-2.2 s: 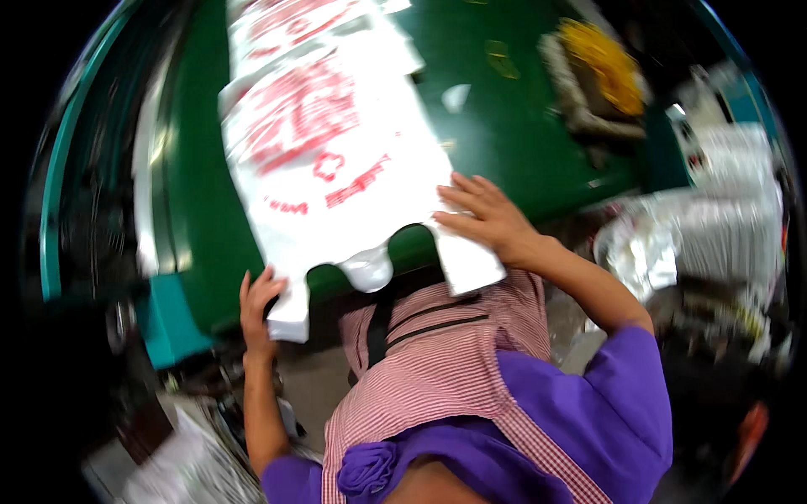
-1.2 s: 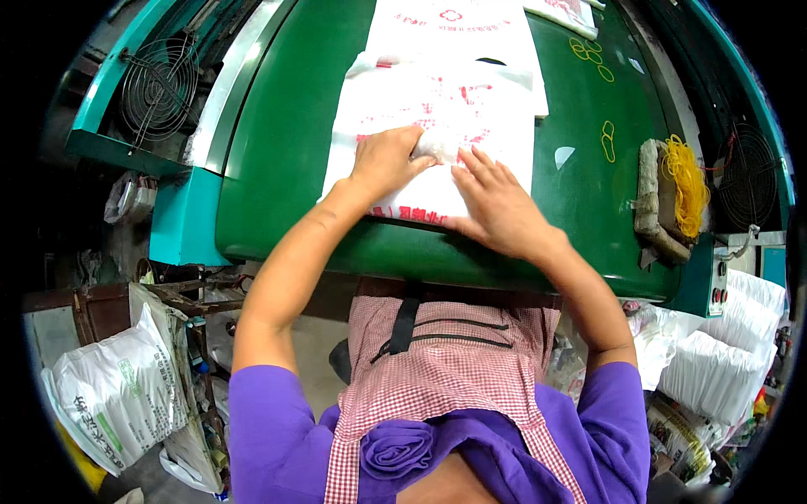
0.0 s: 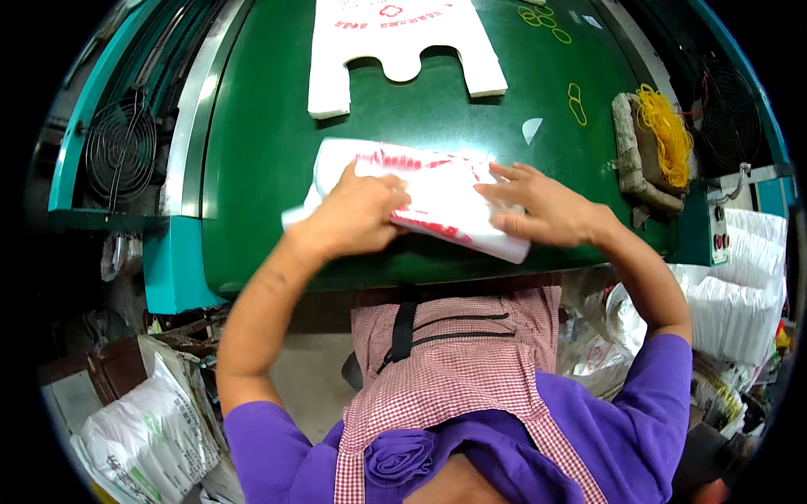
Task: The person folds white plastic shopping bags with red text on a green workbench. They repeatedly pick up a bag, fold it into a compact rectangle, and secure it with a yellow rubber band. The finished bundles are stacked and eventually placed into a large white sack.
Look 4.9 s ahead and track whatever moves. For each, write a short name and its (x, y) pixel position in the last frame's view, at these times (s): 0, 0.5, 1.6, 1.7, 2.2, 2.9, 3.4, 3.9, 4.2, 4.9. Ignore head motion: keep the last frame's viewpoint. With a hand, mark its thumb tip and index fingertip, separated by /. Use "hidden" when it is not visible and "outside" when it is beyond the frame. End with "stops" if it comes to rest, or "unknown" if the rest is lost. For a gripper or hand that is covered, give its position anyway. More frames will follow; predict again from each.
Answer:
white plastic bag stack with red print: (422, 198) (435, 201) (366, 197) (315, 174) (220, 138) stops
white plastic bag stack with red print: (396, 28) (396, 28) (396, 28) (396, 28) (400, 58) (415, 145) (416, 143) (411, 126) (420, 125) (427, 186)
yellow rubber band: hidden hidden (415, 230) (358, 183) hidden hidden hidden hidden hidden hidden
left hand: (390, 232)/(404, 213) (410, 216)/(413, 166) (352, 183)/(348, 140) (296, 155)/(284, 120) (331, 238)/(323, 187) (410, 182)/(407, 176) (422, 239)/(437, 215) (406, 193)/(424, 164) (395, 191)/(414, 176) (402, 207)/(410, 197)
right hand: (496, 238)/(478, 201) (505, 155)/(509, 140) (463, 260)/(451, 253) (431, 204)/(419, 185) (434, 138)/(437, 136) (529, 231)/(514, 212) (474, 191)/(470, 160) (461, 217)/(460, 164) (524, 171)/(500, 161) (514, 223)/(487, 196)

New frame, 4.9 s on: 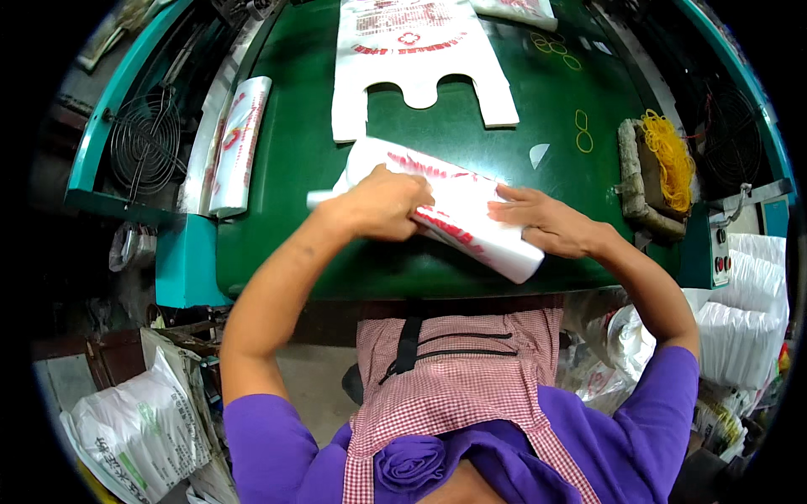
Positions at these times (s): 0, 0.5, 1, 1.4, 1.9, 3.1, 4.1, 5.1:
white plastic bag stack with red print: (435, 205) (455, 224) (441, 217) (444, 212) (367, 174) (270, 102) stops
white plastic bag stack with red print: (411, 45) (411, 45) (411, 45) (411, 45) (411, 45) (430, 140) (426, 136) (425, 223)
yellow rubber band: (584, 141) (584, 141) (526, 133) (534, 156) (363, 183) hidden hidden hidden
left hand: (410, 224)/(419, 216) (413, 212)/(415, 185) (423, 223)/(426, 203) (412, 230)/(427, 207) (370, 193)/(353, 153) (345, 281)/(364, 244) (415, 193)/(420, 177) (392, 249)/(400, 233)
right hand: (516, 243)/(491, 217) (499, 204)/(503, 190) (520, 144)/(522, 140) (559, 169)/(542, 125) (363, 230)/(367, 138) (545, 270)/(520, 221) (474, 178)/(472, 137) (502, 238)/(468, 236)

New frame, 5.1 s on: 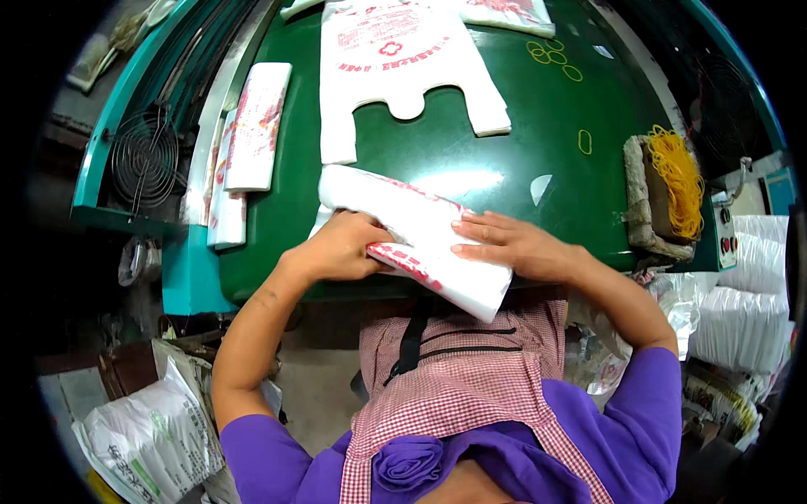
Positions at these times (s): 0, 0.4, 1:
white plastic bag stack with red print: (416, 239) (427, 228) (452, 231)
left hand: (382, 269)/(389, 253) (400, 252)/(412, 237) (429, 244)/(431, 193)
right hand: (492, 253)/(457, 254) (524, 244)/(502, 222) (512, 184)/(514, 160)

